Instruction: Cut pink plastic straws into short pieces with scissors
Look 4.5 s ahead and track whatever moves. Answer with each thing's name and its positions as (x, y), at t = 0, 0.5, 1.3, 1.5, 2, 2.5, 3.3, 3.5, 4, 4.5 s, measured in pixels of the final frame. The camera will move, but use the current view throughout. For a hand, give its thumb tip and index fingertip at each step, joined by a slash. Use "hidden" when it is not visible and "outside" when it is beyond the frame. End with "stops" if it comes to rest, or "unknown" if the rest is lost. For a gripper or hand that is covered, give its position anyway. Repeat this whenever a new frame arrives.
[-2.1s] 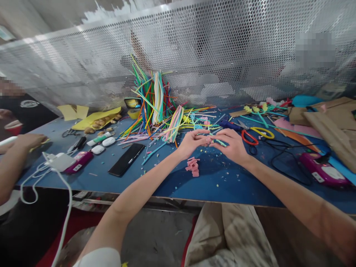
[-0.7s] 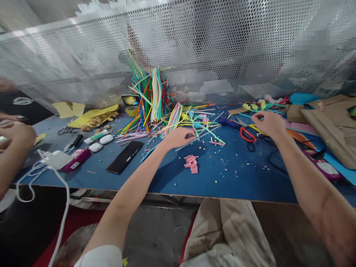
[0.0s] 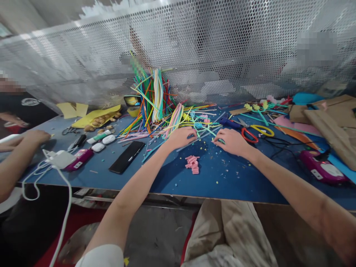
blue hot glue gun: (229, 123) (229, 123) (229, 123) (229, 123) (229, 123) (224, 122) (237, 104) (261, 83) (252, 112) (239, 133)
flat pink strip: hidden hidden (208, 119) (169, 86) (200, 117) (205, 123) stops
left hand: (197, 138)/(196, 138) (192, 131)/(193, 132) (197, 127)/(198, 126) (172, 105)/(174, 106) (203, 129)/(202, 132) (210, 136)/(209, 137) stops
right hand: (215, 142)/(216, 143) (226, 131)/(226, 132) (228, 125)/(226, 124) (255, 118)/(257, 119) (252, 122)/(254, 121) (230, 126)/(231, 119) (239, 115)/(236, 108) (257, 96)/(258, 88) (251, 120)/(245, 126) (233, 139)/(234, 146)

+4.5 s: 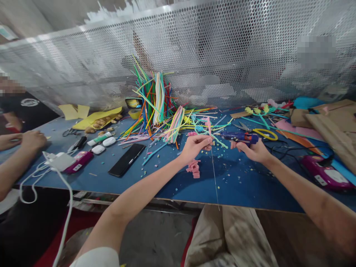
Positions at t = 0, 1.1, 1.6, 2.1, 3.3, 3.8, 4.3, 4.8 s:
blue hot glue gun: (244, 139) (239, 140) (241, 136) (256, 138) stops
flat pink strip: (209, 127) (210, 127) (206, 125) (201, 120) (203, 121) (209, 124) (210, 124) (207, 123)
short thin pink straw piece: hidden hidden hidden hidden (206, 152) (216, 137) (214, 136) (212, 134)
left hand: (212, 140)/(213, 140) (213, 141)/(214, 141) (208, 137)/(210, 138) (202, 133)/(205, 133) (203, 134)/(205, 135) (210, 138)/(212, 138) (212, 139)/(213, 138) (209, 136)/(211, 135)
right hand: (235, 143)/(236, 150) (232, 146)/(239, 154) (242, 140)/(246, 132) (204, 159)/(201, 160) (205, 158)/(202, 160) (221, 139)/(218, 138) (216, 139)/(221, 133) (218, 135)/(217, 135)

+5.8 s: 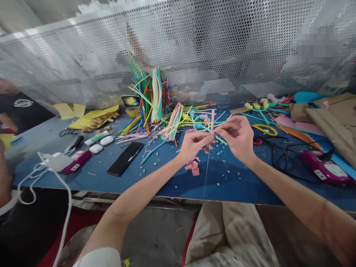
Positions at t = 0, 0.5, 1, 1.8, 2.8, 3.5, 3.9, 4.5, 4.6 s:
flat pink strip: (212, 121) (214, 121) (213, 121) (212, 120) (208, 136) stops
left hand: (213, 139)/(214, 138) (214, 139)/(215, 137) (213, 139)/(214, 137) (212, 136)/(213, 136) (204, 135)/(206, 134) (205, 136)/(205, 134) (207, 136)/(206, 134) (199, 127)/(198, 128) (197, 126)/(196, 126)
right hand: (219, 132)/(230, 124) (219, 131)/(231, 123) (219, 131)/(230, 121) (221, 128)/(226, 120) (219, 135)/(218, 136) stops

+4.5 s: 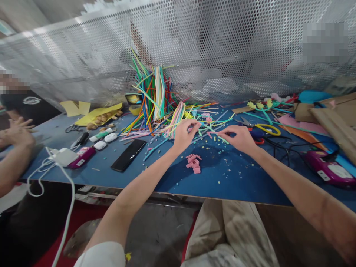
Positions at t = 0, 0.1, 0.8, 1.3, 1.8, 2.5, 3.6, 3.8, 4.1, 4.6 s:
flat pink strip: (210, 135) (211, 134) (219, 122) (219, 122) (226, 117) (229, 121) (213, 131) (211, 133) (213, 131) hidden
short thin pink straw piece: (215, 133) (215, 132) (223, 122) (223, 122) (230, 116) (232, 118) (217, 129) (215, 131) (217, 129) (219, 138)
left hand: (200, 126)/(200, 126) (198, 125)/(198, 124) (200, 129)/(199, 127) (201, 129)/(201, 129) (205, 136)/(205, 136) (204, 136)/(205, 137) (203, 133)/(205, 131) (203, 133)/(205, 129) (199, 130)/(203, 132) (203, 134)/(204, 134)
right hand: (220, 135)/(219, 136) (220, 134)/(219, 135) (228, 125)/(228, 128) (228, 125)/(229, 128) (236, 120)/(236, 121) (240, 122)/(240, 122) (223, 131)/(224, 134) (222, 134)/(222, 136) (224, 132)/(225, 134) (228, 131)/(224, 131)

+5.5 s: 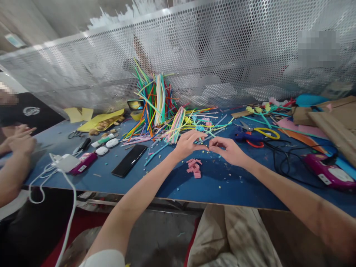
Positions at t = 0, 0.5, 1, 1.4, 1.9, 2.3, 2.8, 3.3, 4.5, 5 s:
short thin pink straw piece: (208, 149) (210, 147) (209, 150) (209, 149) (210, 150) (210, 150) (209, 150) (213, 145) (219, 133) (212, 130)
left hand: (208, 152)/(206, 137) (207, 150)/(205, 135) (208, 152)/(207, 138) (208, 152)/(207, 138) (208, 153)/(208, 139) (208, 152)/(207, 138) (208, 152)/(207, 138) (206, 145)/(206, 138) (202, 135)/(203, 133) (205, 134)/(205, 131)
right hand: (211, 148)/(211, 150) (212, 146)/(212, 148) (211, 148)/(212, 152) (211, 148)/(211, 151) (215, 151)/(212, 153) (214, 149)/(213, 151) (213, 150)/(212, 152) (216, 147)/(215, 149) (225, 134)/(225, 135) (222, 134)/(219, 132)

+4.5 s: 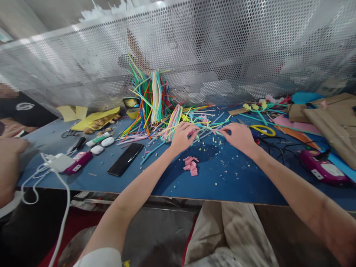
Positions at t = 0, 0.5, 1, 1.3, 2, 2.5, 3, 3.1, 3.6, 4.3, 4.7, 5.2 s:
short thin pink straw piece: (216, 131) (208, 128) (207, 133) (207, 132) (214, 127) (211, 132) (209, 139) (210, 139) (211, 146) (211, 146) (208, 146) (208, 145)
left hand: (198, 133)/(199, 131) (201, 131)/(202, 129) (202, 132)/(203, 134) (202, 132)/(202, 132) (200, 132)/(199, 133) (198, 130)/(197, 130) (200, 132)/(198, 133) (200, 132)/(199, 133) (204, 134)/(205, 130) (206, 140)/(212, 134) (201, 136)/(203, 135) (200, 135)/(202, 134)
right hand: (221, 132)/(222, 133) (218, 131)/(215, 130) (213, 136)/(211, 135) (213, 136)/(211, 135) (220, 129)/(219, 129) (217, 134)/(216, 135) (214, 140)/(214, 141) (213, 141)/(214, 142) (215, 136)/(213, 136) (213, 135)/(212, 137) (212, 147)/(210, 150) (211, 147)/(212, 146)

